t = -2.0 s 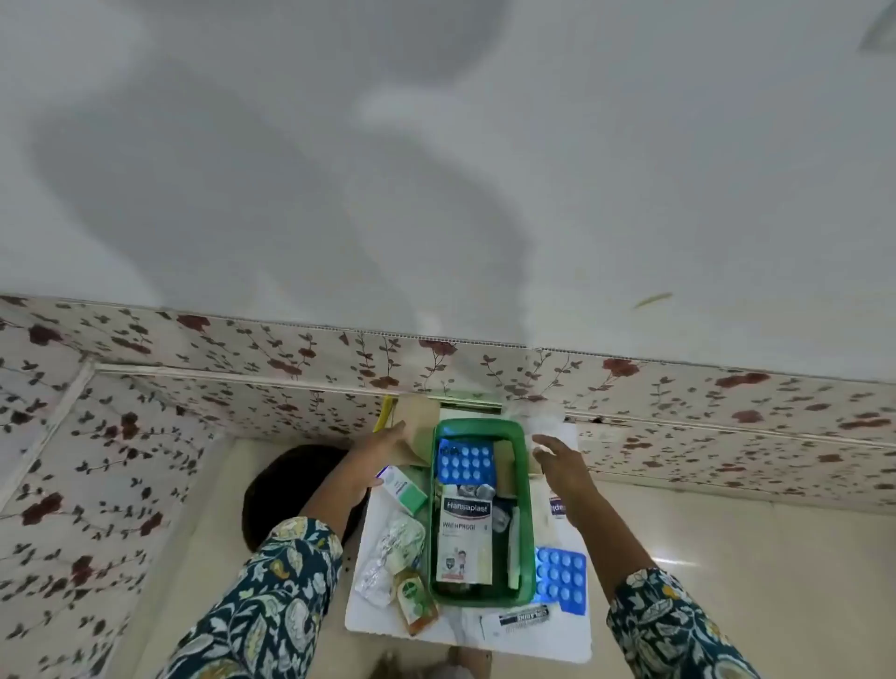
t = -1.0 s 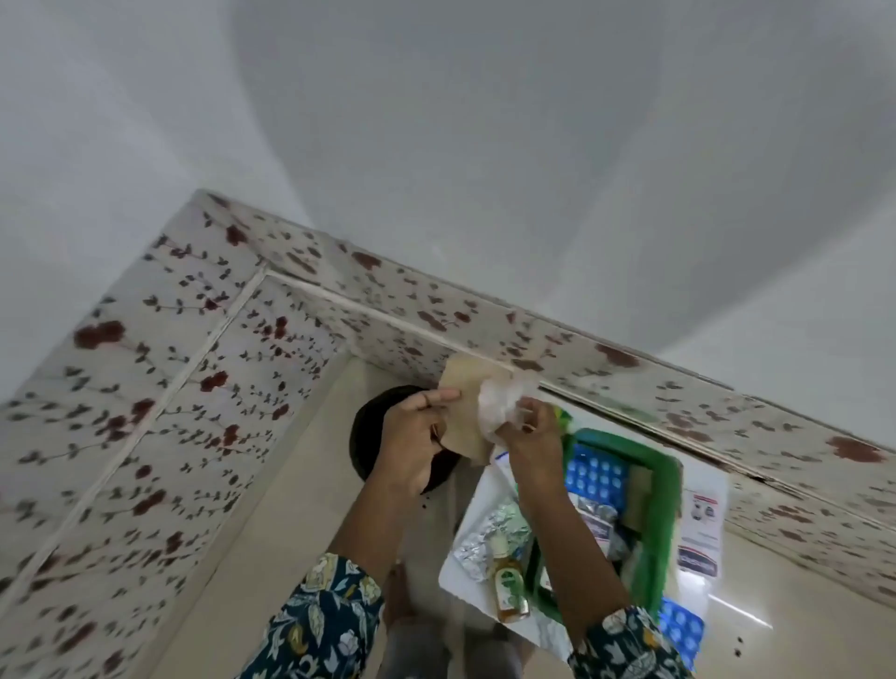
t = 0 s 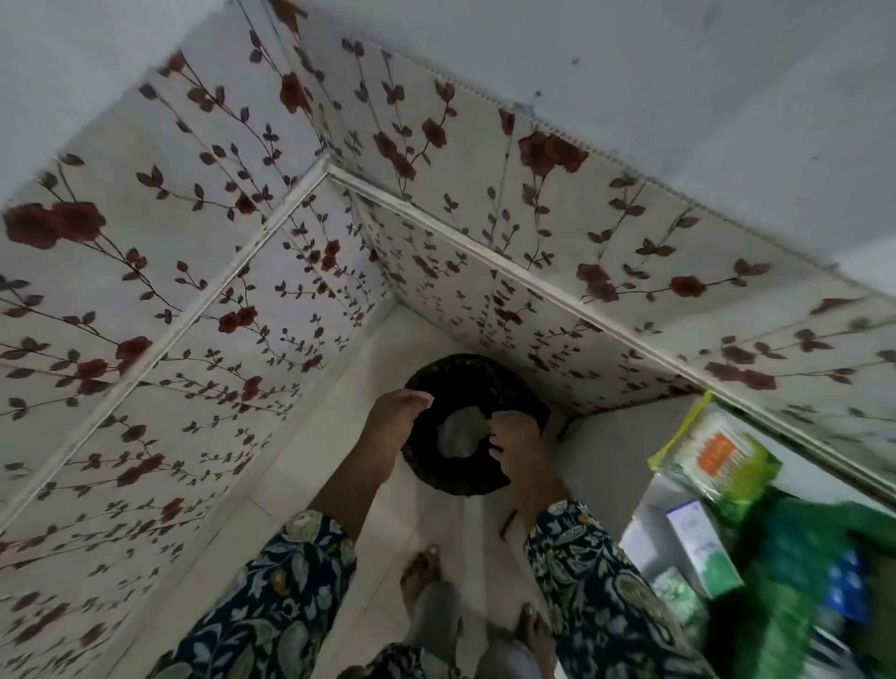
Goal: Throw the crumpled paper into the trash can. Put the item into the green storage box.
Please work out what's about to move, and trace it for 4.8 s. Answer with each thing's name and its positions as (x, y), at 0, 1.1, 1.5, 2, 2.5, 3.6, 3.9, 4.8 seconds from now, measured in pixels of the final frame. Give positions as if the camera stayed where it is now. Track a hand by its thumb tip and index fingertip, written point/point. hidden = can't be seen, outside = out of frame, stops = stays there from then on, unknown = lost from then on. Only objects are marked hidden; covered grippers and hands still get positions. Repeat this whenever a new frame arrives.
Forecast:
silver foil blister pack: (679, 602) (690, 631) (676, 631) (653, 666) outside outside stops
left hand: (429, 402)/(433, 398) (688, 658)/(639, 605) (650, 651)/(644, 644) (630, 649)/(643, 675) outside/(842, 669) outside outside outside
right hand: (495, 422)/(490, 417) outside outside outside outside outside outside outside

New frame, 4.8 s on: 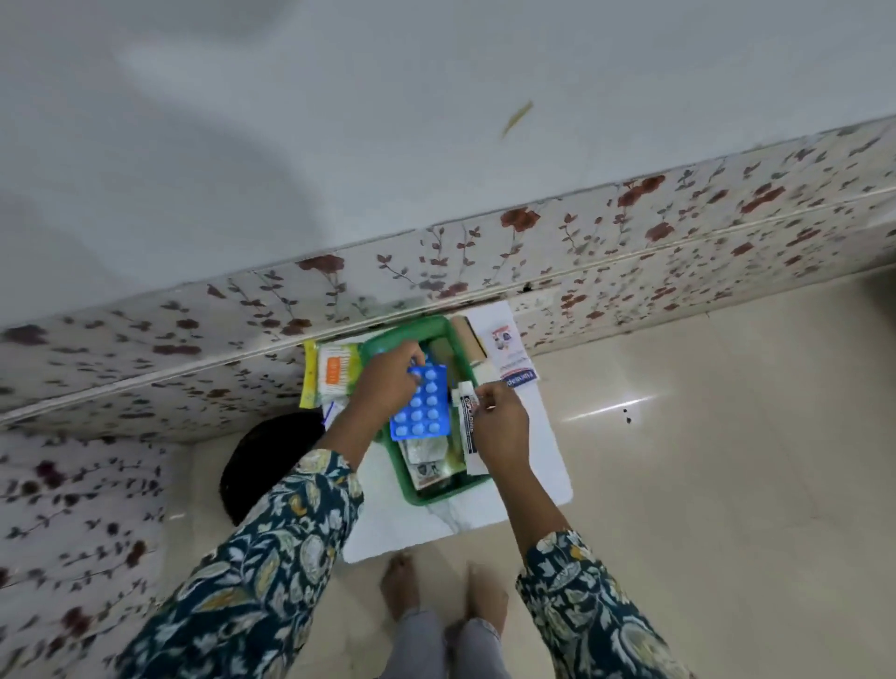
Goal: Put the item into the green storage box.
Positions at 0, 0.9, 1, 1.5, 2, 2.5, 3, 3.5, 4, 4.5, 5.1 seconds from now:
white ointment tube: (469, 426) (455, 423) (454, 423) stops
brown bandage roll: (468, 339) (451, 316) (455, 313) (442, 312) (425, 334) (409, 355) hidden hidden hidden hidden hidden
white gauze roll: (486, 372) (484, 379) (484, 379) (481, 353) (440, 360) (440, 360) hidden hidden hidden hidden hidden
Hansaplast plaster packet: (508, 351) (508, 351) (508, 351) (508, 351) (498, 351) (496, 319) (411, 361) (403, 351) (403, 350) (402, 345) (396, 340)
small white and green carton: (333, 412) (333, 412) (333, 412) (333, 412) (333, 412) (333, 412) (344, 416) (317, 409) (395, 410) (405, 417) (371, 428)
left hand: (415, 376)/(421, 369) (472, 346)/(461, 307) (472, 337)/(463, 305) (445, 305)/(416, 261) (409, 352)/(403, 341) (383, 349)/(388, 346) (351, 408)/(328, 436) (347, 409)/(336, 423) (417, 412)/(400, 409) (424, 397)/(380, 396) (377, 372)/(372, 379)
right hand: (490, 413)/(477, 396) (484, 397)/(507, 391) (487, 397)/(505, 391) (490, 372)/(503, 379) (501, 354)/(527, 344) (517, 332)/(509, 330) (446, 377)/(446, 359) (439, 377)/(426, 361) (431, 388)/(408, 358) (429, 377)/(405, 342) (431, 358)/(413, 347)

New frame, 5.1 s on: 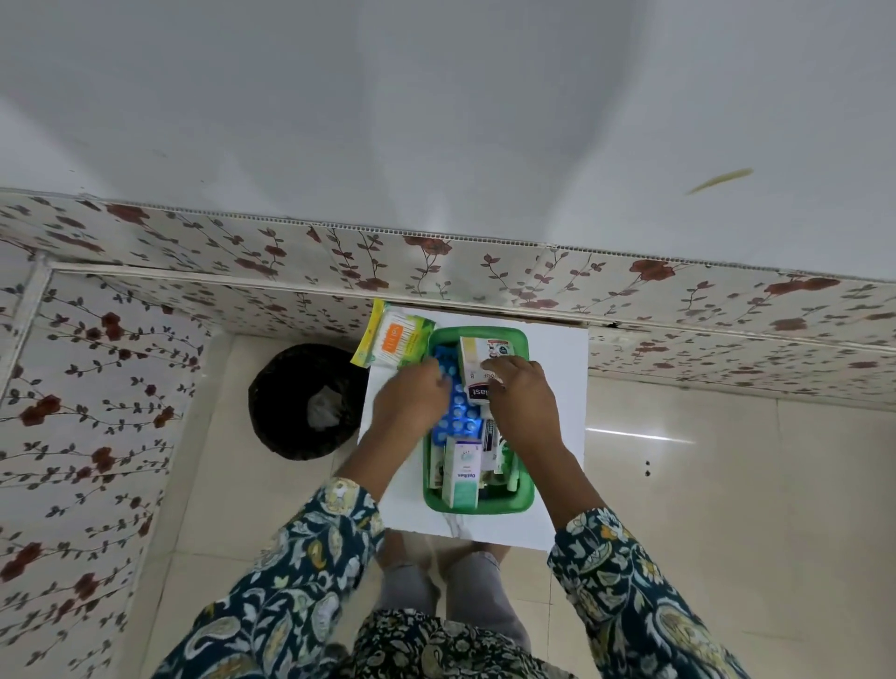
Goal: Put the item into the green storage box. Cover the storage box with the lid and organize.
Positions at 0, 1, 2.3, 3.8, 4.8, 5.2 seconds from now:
yellow cotton swab packet: (393, 337) (470, 420) (446, 424) hidden hidden hidden
green storage box: (479, 419) (479, 419) (436, 407) (471, 402) (475, 397) (479, 398)
green lid with yellow label: hidden hidden (533, 409) (470, 399) (476, 396) (481, 400)
left hand: (443, 372)/(434, 374) (439, 440)/(435, 454) (386, 410)/(386, 416) (442, 461)/(436, 448) (448, 448)/(435, 453) (443, 387)/(428, 402)
right hand: (502, 380)/(486, 358) (500, 432)/(504, 406) (575, 425)/(575, 424) (511, 470)/(522, 454) (504, 466)/(526, 477) (511, 418)/(526, 433)

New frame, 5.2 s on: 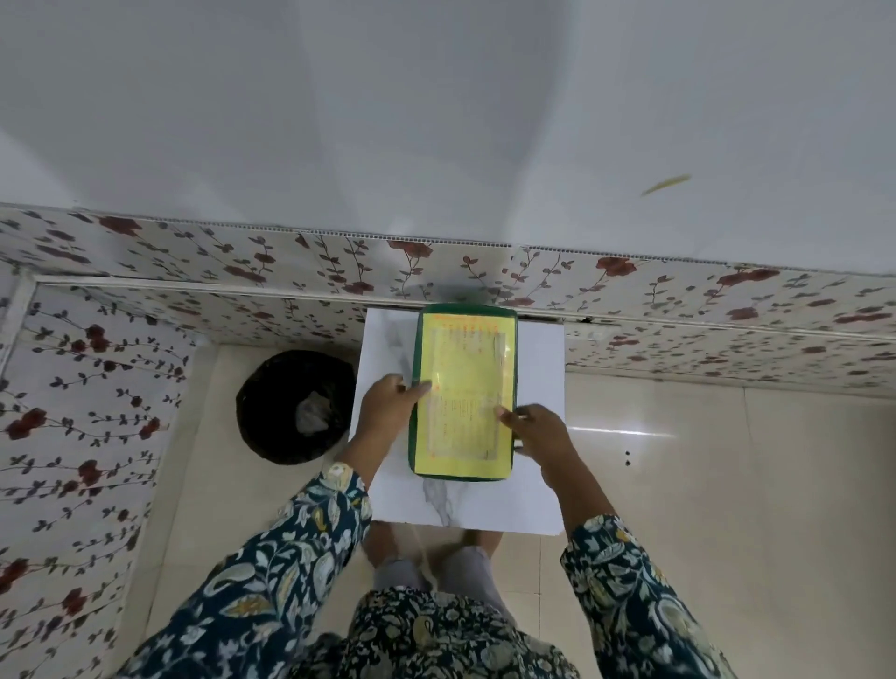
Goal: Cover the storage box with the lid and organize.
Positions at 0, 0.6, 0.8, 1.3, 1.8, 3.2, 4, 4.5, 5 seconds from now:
green lid with yellow label: (465, 392) (465, 391) (463, 389) (463, 389) (486, 387) (462, 393) stops
left hand: (429, 382)/(415, 396) (432, 318)/(423, 312) (431, 315)/(423, 310) (429, 321)/(427, 316) (406, 341)/(416, 339) (443, 363)/(424, 344) (436, 355)/(415, 351) (440, 429)/(427, 420) (445, 432)/(428, 439)
right hand: (493, 408)/(508, 422) (505, 311)/(500, 328) (504, 310)/(504, 318) (506, 313)/(501, 319) (522, 321)/(512, 326) (488, 348)/(500, 327) (488, 342)/(500, 348) (491, 449)/(502, 433) (492, 453)/(505, 436)

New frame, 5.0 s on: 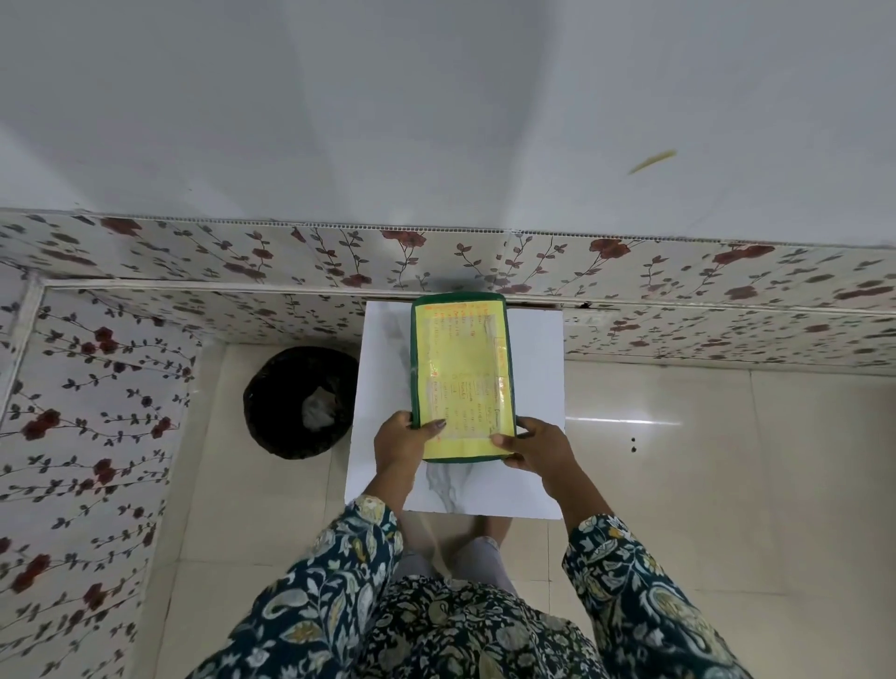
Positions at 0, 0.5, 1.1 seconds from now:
left hand: (446, 420)/(430, 427) (434, 446)/(421, 453) (433, 337)/(406, 301)
right hand: (493, 439)/(507, 423) (501, 455)/(512, 447) (498, 319)/(508, 292)

